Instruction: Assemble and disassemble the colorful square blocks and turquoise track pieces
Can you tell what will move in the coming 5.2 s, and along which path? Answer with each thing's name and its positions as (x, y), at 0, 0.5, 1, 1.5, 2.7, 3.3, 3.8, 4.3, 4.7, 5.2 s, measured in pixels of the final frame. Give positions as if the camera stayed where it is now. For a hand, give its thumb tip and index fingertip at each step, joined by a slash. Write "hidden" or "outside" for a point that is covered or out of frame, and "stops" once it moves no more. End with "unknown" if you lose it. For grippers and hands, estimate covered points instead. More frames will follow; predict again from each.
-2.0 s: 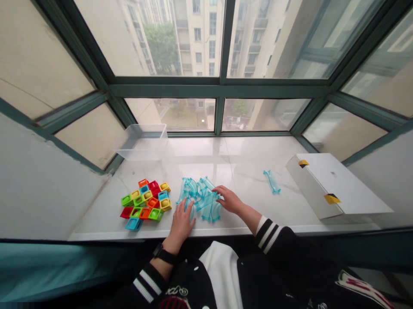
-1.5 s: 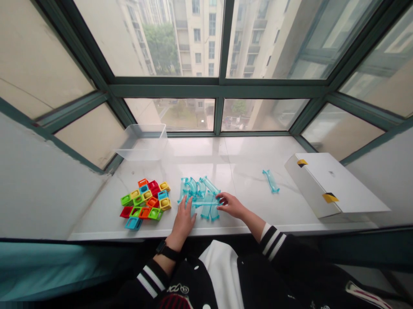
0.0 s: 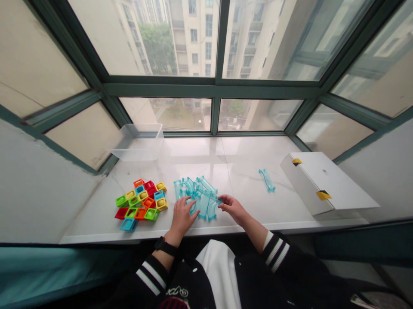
straight turquoise track piece: (210, 197) (212, 188) (224, 187) (238, 181) (234, 180) stops
left hand: (197, 209)/(196, 202) (217, 207)/(217, 196) (232, 211)/(231, 198) (240, 205)/(235, 194) (240, 199)/(229, 186) (240, 201)/(230, 188) (238, 203)/(232, 190) (238, 204)/(233, 189) (238, 199)/(234, 188) (180, 207)/(178, 201)
right hand: (219, 205)/(218, 200) (218, 199)/(222, 192) (228, 197)/(232, 194) (237, 188)/(243, 187) (241, 193)/(239, 186) (239, 193)/(238, 186) (239, 193)/(238, 186) (239, 193)/(238, 185) (241, 194)/(240, 185) (238, 197)/(235, 194)

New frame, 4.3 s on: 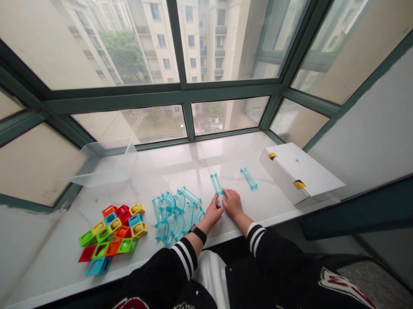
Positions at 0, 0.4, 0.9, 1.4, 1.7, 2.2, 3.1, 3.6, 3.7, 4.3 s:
curved turquoise track piece: (196, 215) (196, 215) (196, 215) (197, 222) (203, 223) (211, 212) (191, 215) (218, 191) (233, 183) (232, 179)
left hand: (224, 210)/(218, 195) (222, 206)/(218, 194) (159, 231)/(158, 223) (191, 239)/(196, 224) (191, 239)/(196, 224) (193, 236)/(197, 223) (184, 217)/(180, 208) (179, 220)/(179, 211) (174, 224)/(174, 216) (146, 235)/(148, 243)
right hand: (225, 198)/(222, 189) (226, 198)/(224, 189) (223, 202)/(220, 200) (207, 219)/(199, 209) (214, 222)/(208, 212) (219, 218)/(219, 211) (206, 222)/(204, 216) (228, 204)/(227, 205) (237, 196)/(236, 196) (237, 189)/(234, 187)

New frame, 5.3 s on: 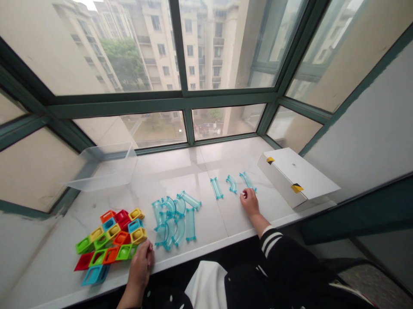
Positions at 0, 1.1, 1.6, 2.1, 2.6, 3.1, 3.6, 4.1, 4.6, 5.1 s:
straight turquoise track piece: (190, 224) (190, 224) (190, 224) (190, 224) (190, 224) (193, 226) (196, 221) (197, 208) (202, 205) (214, 193)
left hand: (151, 240)/(150, 250) (149, 241)/(151, 248) (159, 241)/(155, 239) (170, 237)/(166, 232) (171, 237)/(169, 232) (172, 238)/(173, 235) (172, 237)/(173, 233) (190, 232)/(194, 223) (201, 237)/(205, 219) (217, 219)/(217, 205)
right hand: (243, 194)/(243, 192) (252, 197)/(254, 196) (237, 209)/(237, 208) (235, 210)/(234, 209) (212, 220)/(207, 214) (202, 243)/(197, 237) (205, 232)/(203, 229) (206, 223)/(202, 218) (210, 218)/(207, 216) (221, 206)/(218, 203)

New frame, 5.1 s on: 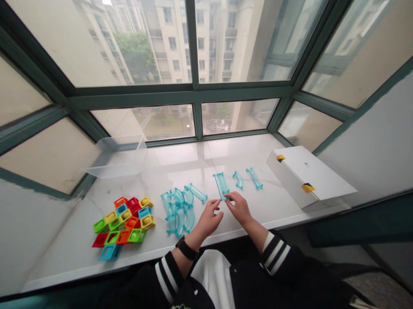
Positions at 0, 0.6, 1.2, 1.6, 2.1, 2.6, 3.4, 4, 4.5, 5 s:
left hand: (222, 212)/(223, 199) (227, 201)/(225, 189) (227, 204)/(225, 190) (227, 204)/(225, 191) (228, 205)/(225, 190) (227, 204)/(224, 191) (227, 204)/(224, 191) (227, 204)/(222, 190) (227, 205)/(221, 191) (166, 230)/(167, 222)
right hand: (227, 200)/(224, 197) (230, 190)/(226, 187) (230, 190)/(225, 186) (229, 190)/(224, 187) (230, 193)/(227, 185) (230, 193)/(227, 185) (230, 193)/(227, 185) (229, 197)/(228, 185) (229, 202)/(231, 188) (229, 208)/(225, 201)

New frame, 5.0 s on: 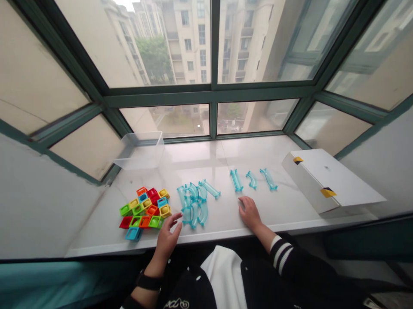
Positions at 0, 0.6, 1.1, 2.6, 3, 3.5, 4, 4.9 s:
curved turquoise track piece: (204, 213) (204, 213) (204, 213) (231, 197) (239, 198) (263, 182) (256, 174) (252, 175)
left hand: (182, 220)/(182, 213) (194, 211)/(187, 199) (198, 213)/(194, 205) (228, 219)/(229, 207) (232, 223)/(235, 210) (231, 218)/(235, 211) stops
right hand: (241, 206)/(237, 199) (239, 208)/(234, 203) (220, 220)/(213, 211) (238, 212)/(234, 211) (246, 211)/(243, 210) (265, 196)/(263, 194) (257, 185)/(255, 184) (254, 186)/(252, 185)

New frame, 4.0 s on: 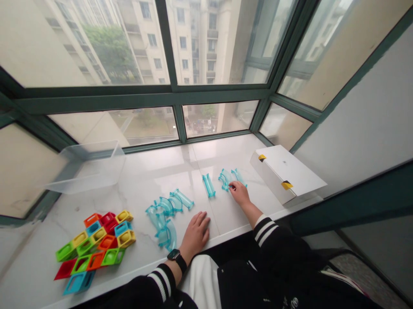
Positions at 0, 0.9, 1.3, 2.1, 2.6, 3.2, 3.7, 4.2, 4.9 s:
right hand: (231, 188)/(229, 187) (228, 189)/(226, 188) (229, 190)/(226, 188) (230, 190)/(227, 183) (230, 190)/(227, 183) (225, 210)/(223, 207) (223, 210)/(221, 209) stops

